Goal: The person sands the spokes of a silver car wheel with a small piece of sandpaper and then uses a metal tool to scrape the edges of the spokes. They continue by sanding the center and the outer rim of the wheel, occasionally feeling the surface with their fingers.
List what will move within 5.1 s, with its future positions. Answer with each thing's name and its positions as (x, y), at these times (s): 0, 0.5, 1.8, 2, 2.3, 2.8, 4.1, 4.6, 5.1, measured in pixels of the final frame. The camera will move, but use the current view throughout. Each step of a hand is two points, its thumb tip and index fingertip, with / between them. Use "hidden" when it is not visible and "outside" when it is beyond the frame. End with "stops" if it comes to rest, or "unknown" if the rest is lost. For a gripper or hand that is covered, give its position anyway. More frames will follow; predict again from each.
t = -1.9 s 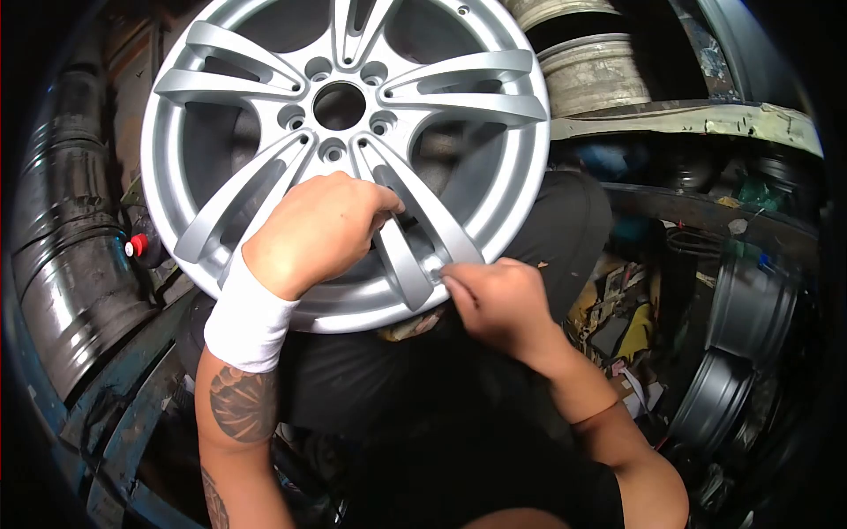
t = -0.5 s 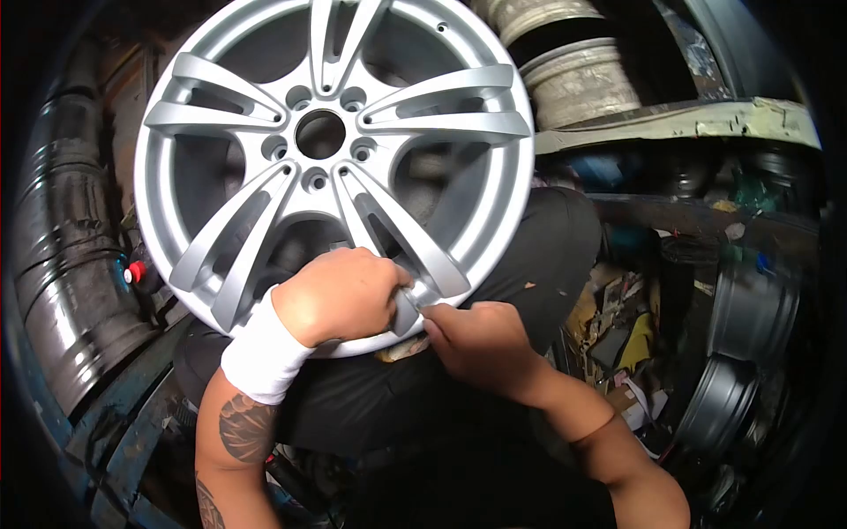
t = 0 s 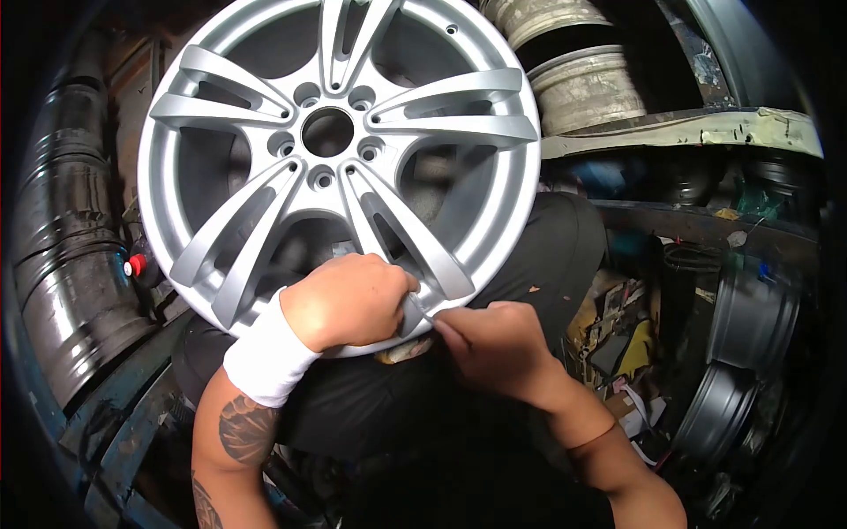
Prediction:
small folded gray sandpaper: (429, 317) (427, 302) (427, 305) (427, 310) (426, 299) (424, 312) (407, 137) (414, 129) hidden
left hand: (384, 310)/(403, 291) (376, 292)/(396, 272) (374, 278)/(390, 262) (374, 275)/(388, 261) (378, 274)/(394, 261) (376, 284)/(396, 275) (385, 133)/(393, 168) (417, 200)/(420, 226) (497, 383)/(488, 386)
right hand: (444, 325)/(458, 333) (453, 318)/(440, 306) (440, 310)/(435, 305) (438, 317)/(437, 313) (440, 304)/(437, 301) (439, 316)/(434, 311) (412, 136)/(386, 103) (421, 121)/(408, 133) (440, 175)/(426, 166)

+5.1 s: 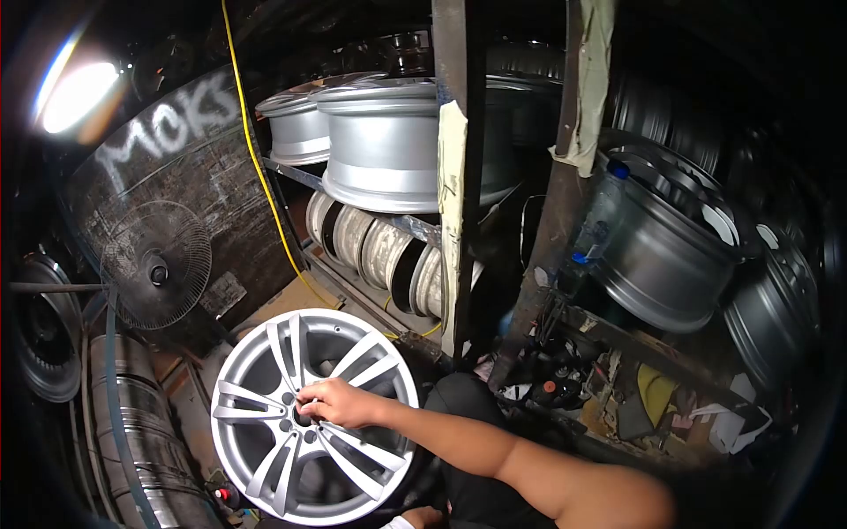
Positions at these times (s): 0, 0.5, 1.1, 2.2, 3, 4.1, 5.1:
small folded gray sandpaper: hidden hidden hidden (322, 403) (353, 428) (373, 476) (373, 486)
left hand: (452, 505)/(456, 512) (449, 508)/(448, 511) (441, 520)/(436, 521) (307, 410)/(310, 404) (340, 422)/(346, 419) (335, 452)/(328, 434) (309, 440)/(298, 434)
right hand: (301, 409)/(301, 408) (283, 449)/(291, 453) (294, 442)/(298, 447) (333, 406)/(320, 380) (364, 430)/(354, 419) (380, 481)/(383, 478) (378, 482)/(380, 480)

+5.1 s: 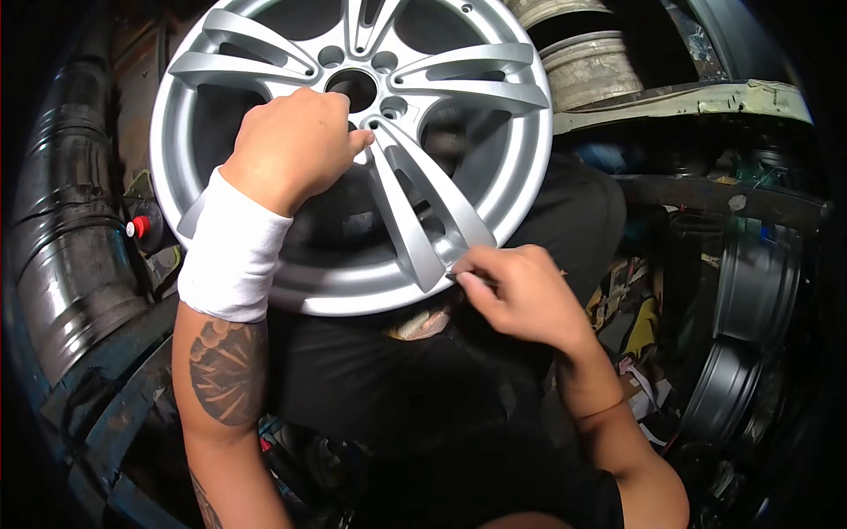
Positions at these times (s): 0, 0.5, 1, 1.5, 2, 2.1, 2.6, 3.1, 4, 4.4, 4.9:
silver alloy car wheel: (351, 93) (352, 93) (348, 97) (340, 102) (337, 120) (337, 137) (334, 132) (332, 128) (329, 127) (335, 132) (336, 132)
small folded gray sandpaper: (450, 274) (436, 158) (415, 181) (427, 176) (438, 195) (447, 203) (441, 187) (426, 184) (442, 184) (473, 211) (477, 237)
left hand: (357, 139)/(331, 121) (328, 111)/(298, 109) (310, 108)/(280, 115) (324, 115)/(275, 114) (320, 151)/(273, 154) (326, 178)/(278, 179) (325, 184)/(277, 175) (325, 175)/(276, 171) (324, 162)/(268, 159) (333, 164)/(273, 161) (306, 197)/(269, 181)
right hand: (467, 273)/(466, 268) (453, 159)/(434, 159) (433, 177)/(412, 176) (440, 174)/(418, 176) (453, 194)/(433, 188) (459, 205)/(439, 198) (452, 193)/(436, 181) (438, 189)/(427, 176) (452, 190)/(437, 178) (487, 219)/(468, 206) (490, 243)/(477, 230)

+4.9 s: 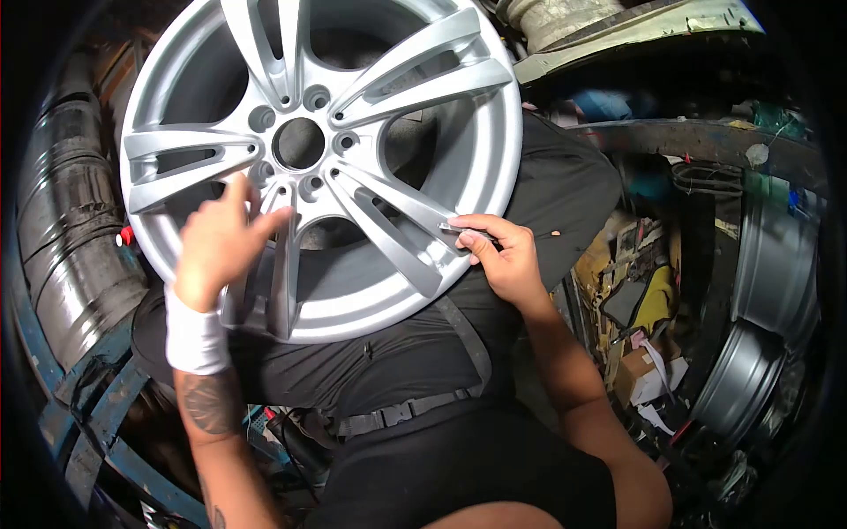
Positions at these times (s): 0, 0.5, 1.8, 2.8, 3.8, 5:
small folded gray sandpaper: (451, 229) (456, 263) (438, 267) stops
left hand: (278, 212)/(246, 201) (177, 22)/(164, 28) (186, 44)/(162, 26) stops
right hand: (465, 234)/(451, 222) (470, 269)/(462, 260) (447, 281)/(443, 271) (444, 279)/(445, 270) (446, 275)/(446, 269) (444, 273)/(440, 264)

